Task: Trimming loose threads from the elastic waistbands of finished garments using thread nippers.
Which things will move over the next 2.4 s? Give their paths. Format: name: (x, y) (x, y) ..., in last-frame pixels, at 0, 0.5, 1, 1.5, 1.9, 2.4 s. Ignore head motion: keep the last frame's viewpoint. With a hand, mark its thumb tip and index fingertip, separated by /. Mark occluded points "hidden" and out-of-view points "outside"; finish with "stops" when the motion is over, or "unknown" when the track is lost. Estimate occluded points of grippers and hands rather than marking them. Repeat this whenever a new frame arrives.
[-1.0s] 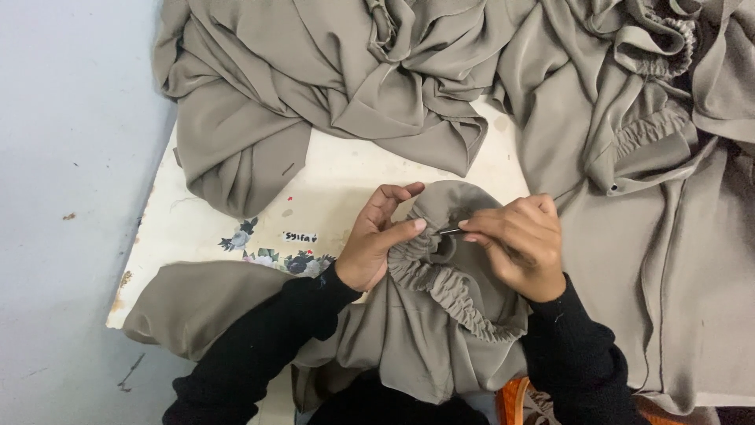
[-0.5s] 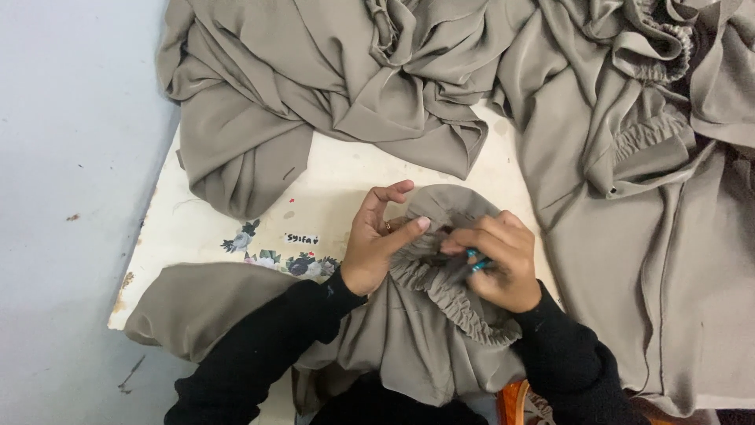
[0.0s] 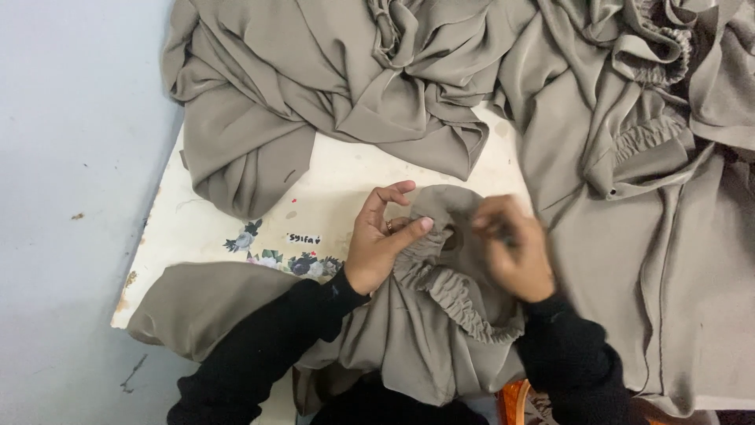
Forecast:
teal thread nippers: (503, 234) (472, 219) (527, 184) (481, 233) (508, 226) (519, 207)
left hand: (428, 219)/(405, 204) (437, 245)/(409, 196) (416, 203)/(435, 198) (421, 214)/(433, 214) (417, 205)/(424, 220) (419, 216)/(435, 228)
right hand: (489, 231)/(477, 222) (439, 231)/(422, 199) (484, 176)/(484, 162) (444, 253)/(453, 228) (470, 219)/(469, 225) (511, 197)/(505, 195)

